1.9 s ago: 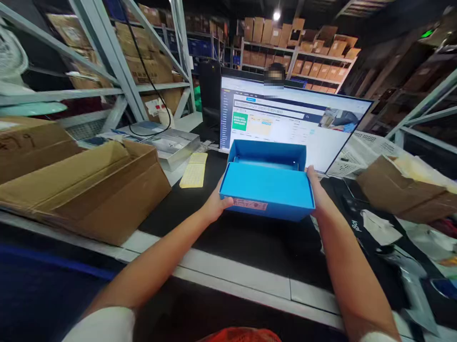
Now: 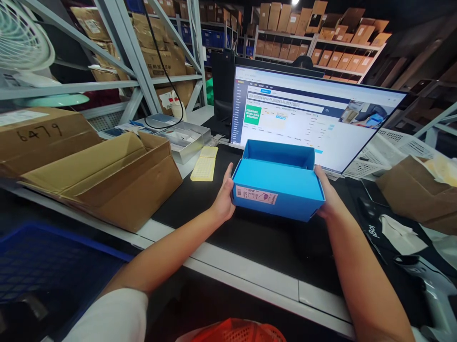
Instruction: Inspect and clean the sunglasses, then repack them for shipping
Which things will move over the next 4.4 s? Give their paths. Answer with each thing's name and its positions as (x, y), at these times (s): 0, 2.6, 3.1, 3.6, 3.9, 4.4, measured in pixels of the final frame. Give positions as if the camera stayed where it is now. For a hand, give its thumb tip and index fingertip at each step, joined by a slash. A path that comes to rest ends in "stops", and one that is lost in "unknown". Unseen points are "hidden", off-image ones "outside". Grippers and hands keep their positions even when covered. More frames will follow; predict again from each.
blue sunglasses box: (278, 182) (183, 197) (181, 203) stops
black glasses case: hidden (319, 229) (299, 224) (290, 231) (296, 233) (301, 230)
left hand: (228, 176)/(232, 163) (173, 231)/(149, 201) (222, 254)/(222, 235) (269, 210)/(265, 197) (280, 225)/(286, 216) (285, 235)/(291, 213)
right hand: (315, 164)/(297, 170) (348, 203)/(341, 192) (292, 245)/(288, 216) (310, 258)/(310, 229) (314, 247)/(306, 243) (327, 236)/(335, 253)

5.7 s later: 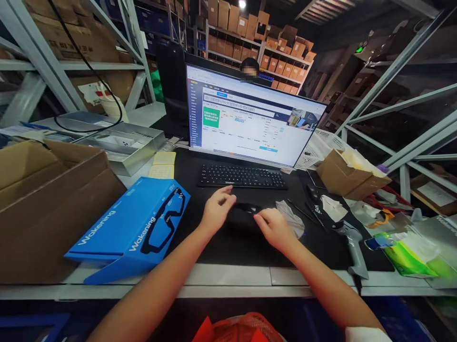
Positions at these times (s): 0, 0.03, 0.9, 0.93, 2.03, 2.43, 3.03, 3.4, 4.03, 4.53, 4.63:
black glasses case: (244, 215) (244, 215) (250, 221) (251, 222) (256, 223) (256, 222) (251, 225) stops
white tissue sleeve: hidden hidden (251, 215) (251, 215) (251, 215) (251, 215) (248, 215) (265, 218) (266, 222) (279, 227) (279, 231)
gray cloth pouch: (291, 218) (291, 218) (291, 218) (291, 218) (289, 218) (285, 211) (291, 208) stops
left hand: (233, 194)/(235, 201) (237, 197)/(237, 204) (243, 237)/(248, 215) (243, 237)/(248, 215) (246, 232)/(247, 213) (245, 233)/(248, 214) (244, 236)/(248, 214) (246, 236)/(247, 213) (246, 233)/(248, 215) stops
right hand: (257, 214)/(258, 224) (257, 213)/(257, 221) (262, 228)/(266, 230) (264, 228)/(266, 230) (294, 215)/(291, 213) (283, 218)/(278, 217) (257, 217)/(256, 220) (279, 208)/(276, 211) (277, 228)/(267, 222) (278, 221)/(281, 227) (269, 223)/(277, 230)

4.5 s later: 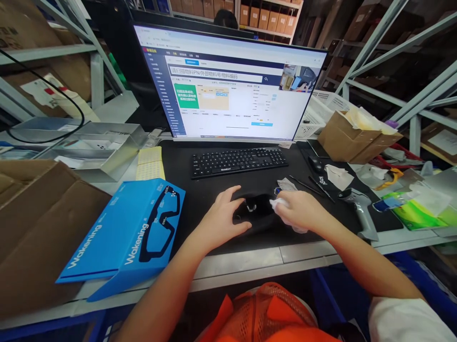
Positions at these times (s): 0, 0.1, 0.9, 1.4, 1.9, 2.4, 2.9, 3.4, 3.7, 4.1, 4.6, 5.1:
black glasses case: (256, 216) (255, 215) (255, 215) (255, 215) (256, 213) (258, 213) (261, 211) (264, 212) (263, 209) (263, 209) stops
pink-framed sunglasses: (255, 206) (255, 206) (255, 206) (255, 207) (255, 205) (259, 203) (264, 199) (265, 200) (264, 198) (263, 196) (264, 198) (280, 191)
white tissue sleeve: (283, 209) (284, 212) (279, 209) (288, 221) (291, 219) (284, 204) (285, 203) (287, 205) (287, 204) (287, 202) (288, 200) (297, 204)
left hand: (248, 224)/(248, 204) (248, 225)/(249, 204) (249, 225)/(247, 204) (248, 223)/(247, 204) (246, 222)/(246, 202) (253, 223)/(247, 202) (254, 215)/(257, 201) (257, 218)/(257, 194) (258, 218)/(253, 188) (257, 215)/(250, 191) (257, 215)/(250, 203) (257, 220)/(256, 198)
right hand: (281, 203)/(285, 209) (272, 206)/(281, 212) (276, 197)/(276, 196) (270, 203)/(273, 209) (271, 207)/(273, 211) (278, 202)/(278, 210) (281, 194)/(280, 200) (284, 198)/(280, 203) (286, 200)/(280, 200) (287, 199)/(284, 199) (285, 198)/(284, 200) (298, 186)/(300, 192)

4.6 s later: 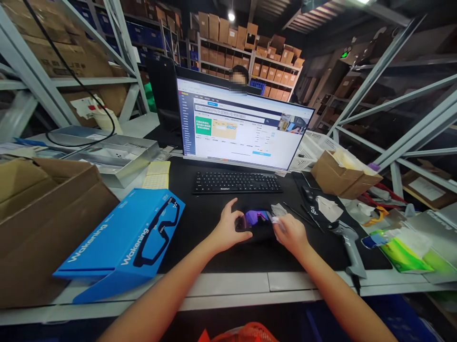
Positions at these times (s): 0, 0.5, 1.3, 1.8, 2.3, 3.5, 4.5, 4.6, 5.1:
black glasses case: (256, 231) (258, 230) (260, 229) (264, 232) (268, 230) (275, 230) (269, 232) stops
pink-framed sunglasses: (257, 219) (271, 214) (308, 195) (303, 201) (307, 197) (319, 195) (317, 195) (318, 194) (336, 191)
white tissue sleeve: (278, 223) (286, 227) (297, 221) (295, 224) (299, 221) (304, 220) (303, 220) (303, 219) (314, 212)
left hand: (249, 235)/(244, 223) (249, 239)/(250, 218) (251, 250)/(240, 246) (249, 233)/(251, 234) (262, 231)/(269, 240) (273, 219)/(284, 215) (280, 221)/(280, 222) (284, 217)/(284, 220) (290, 203)/(288, 204)
right hand: (276, 221)/(275, 222) (288, 210)/(289, 216) (307, 199)/(310, 205) (302, 203)/(305, 208) (307, 200)/(309, 207) (315, 198)/(315, 205) (313, 198)/(314, 205) (315, 197)/(315, 204) (335, 195)/(332, 205)

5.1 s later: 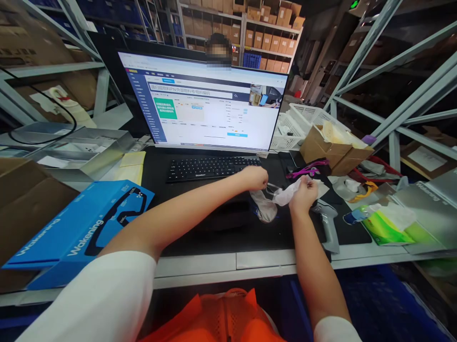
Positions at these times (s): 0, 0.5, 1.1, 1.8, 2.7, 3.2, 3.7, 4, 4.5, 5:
black glasses case: (230, 219) (232, 212) (195, 194) (164, 197) stops
pink-framed sunglasses: (306, 170) (311, 172) (290, 171) (253, 191) (228, 200) stops
white tissue sleeve: (287, 194) (287, 195) (276, 200) (252, 229) (256, 212) (257, 205) (243, 186) (243, 178) (238, 182) (266, 168)
white paper strip: hidden hidden hidden hidden hidden hidden (280, 181) (282, 181) (285, 180) (289, 180)
left hand: (261, 186)/(261, 187) (230, 209)/(230, 206) (190, 207)/(193, 181) (214, 198)/(216, 188) (224, 186)/(223, 197) (240, 192)/(239, 190) (243, 179)/(244, 183) (240, 174)/(242, 176) (234, 168)/(231, 166) (237, 176)/(241, 179)
right hand: (307, 175)/(306, 185) (307, 175)/(307, 187) (286, 176)/(290, 185) (243, 197)/(250, 206) unknown

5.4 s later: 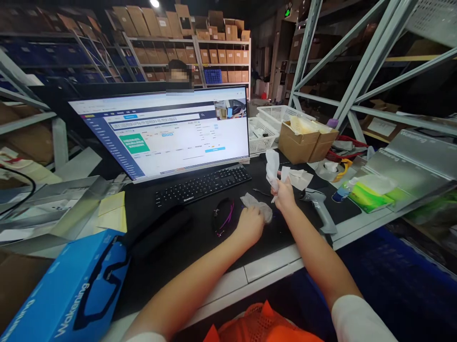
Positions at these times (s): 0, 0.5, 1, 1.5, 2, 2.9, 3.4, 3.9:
white tissue sleeve: (272, 168) (265, 171) (260, 172) (247, 183) (183, 211) (164, 215) stops
gray cloth pouch: (257, 206) (144, 202) (187, 212) (185, 209) stops
white paper strip: (285, 174) hidden hidden hidden (245, 213) (248, 214) (158, 208) (154, 233)
left hand: (268, 223)/(265, 223) (115, 187)/(129, 190) (187, 203)/(186, 211) (183, 207)/(183, 208) (168, 220)/(175, 216) (211, 221)/(211, 215) (153, 219)/(159, 215) (145, 243)/(147, 246)
right hand: (274, 177)/(276, 175) (271, 183)/(268, 178) (268, 186)/(264, 183) (260, 193)/(255, 192) (240, 217)/(234, 216) (246, 201)/(232, 203) (251, 205)/(238, 194) (247, 201)/(241, 192)

